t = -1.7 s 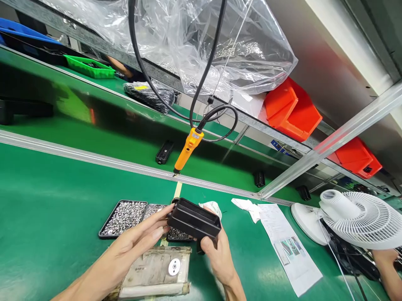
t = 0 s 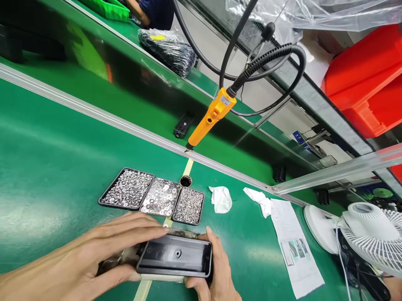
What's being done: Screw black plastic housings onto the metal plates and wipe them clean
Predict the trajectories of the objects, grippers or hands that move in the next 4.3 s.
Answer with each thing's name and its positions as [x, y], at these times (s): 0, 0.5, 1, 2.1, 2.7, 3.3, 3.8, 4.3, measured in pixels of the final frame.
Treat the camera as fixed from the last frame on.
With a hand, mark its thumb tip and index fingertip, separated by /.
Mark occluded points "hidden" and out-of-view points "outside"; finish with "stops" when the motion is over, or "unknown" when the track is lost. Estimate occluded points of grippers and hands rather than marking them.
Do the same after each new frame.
small metal washer: hidden hidden hidden hidden hidden [168, 253] [172, 253] [176, 253]
right hand: [189, 284]/[212, 232] [194, 284]/[207, 236] [192, 280]/[208, 236] [218, 233]/[210, 222] [213, 232]/[207, 225] [215, 232]/[208, 223] [214, 232]/[207, 225] [225, 189]/[221, 181]

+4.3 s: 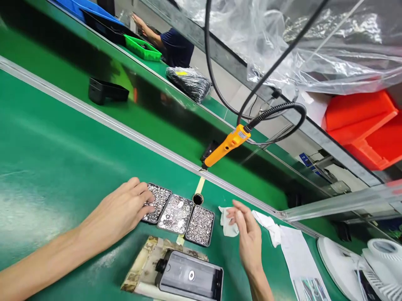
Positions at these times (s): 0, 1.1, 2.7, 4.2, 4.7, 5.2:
orange electric screwdriver: [227, 146] [260, 211] [250, 193] [230, 176] [229, 177] [238, 176]
left hand: [152, 204]/[146, 207] [175, 232]/[180, 222] [172, 243]/[182, 225] unknown
right hand: [237, 212]/[232, 203] [247, 196]/[234, 196] [237, 179]/[231, 183] [219, 168]/[223, 173] [220, 168]/[222, 174] [228, 167]/[229, 172]

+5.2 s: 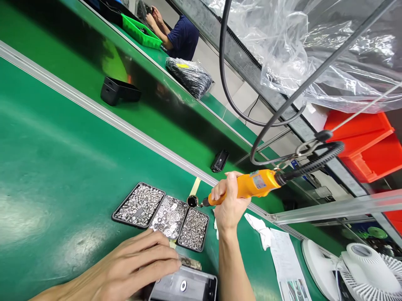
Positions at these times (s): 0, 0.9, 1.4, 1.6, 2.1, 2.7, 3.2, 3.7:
black plastic housing: [185, 286] [179, 292] [177, 290] [175, 292] [183, 289] [177, 220] [173, 222] [173, 216]
orange electric screwdriver: [245, 186] outside outside outside [277, 201] [232, 152] stops
white wiping cloth: [225, 226] [225, 226] [225, 226] [225, 226] [225, 226] [222, 228] [185, 210] [183, 220]
small metal washer: [183, 286] [183, 286] [183, 286] [183, 286] [183, 286] [180, 214] hidden hidden
left hand: [153, 293]/[177, 262] outside/[184, 265] [168, 291]/[185, 261] [168, 292]/[185, 264] [168, 297]/[186, 268] [179, 202]/[191, 219] [165, 205]/[173, 198] [159, 209]/[168, 201]
right hand: [230, 172]/[230, 177] [258, 272]/[249, 271] outside outside [260, 191]/[260, 187] [233, 222]/[226, 225] [176, 238]/[173, 218] [175, 245]/[170, 224]

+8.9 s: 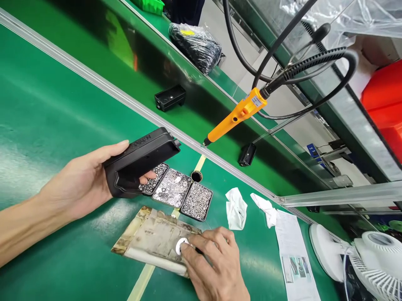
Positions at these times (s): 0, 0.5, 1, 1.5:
black plastic housing: [139, 161] [141, 162] [146, 167] [164, 189]
left hand: [132, 147]/[147, 152] [131, 146]/[147, 150] [135, 148]/[158, 161] [142, 169]/[168, 166]

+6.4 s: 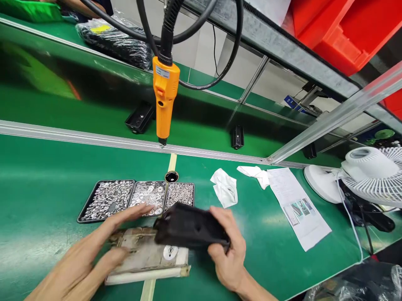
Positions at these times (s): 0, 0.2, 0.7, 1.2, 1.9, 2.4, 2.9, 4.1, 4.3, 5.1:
black plastic housing: [192, 227] [205, 215] [206, 220] [177, 252] [158, 256] [164, 255] [164, 245] [166, 243] [165, 243] [170, 243]
left hand: [136, 237]/[153, 207] [157, 251]/[170, 253] [161, 253]/[172, 251] [106, 239]/[128, 220] outside/[152, 229] [143, 281]/[152, 226] [150, 275]/[158, 223] [146, 185]/[145, 195] [145, 184]/[145, 195] [141, 263]/[164, 241]
right hand: [211, 251]/[211, 210] [223, 225]/[221, 199] [220, 227]/[221, 201] [195, 284]/[200, 225] [174, 285]/[176, 235] [181, 284]/[180, 234] [182, 275]/[178, 226] [172, 270]/[191, 213] [172, 270]/[191, 214] [198, 257]/[207, 207]

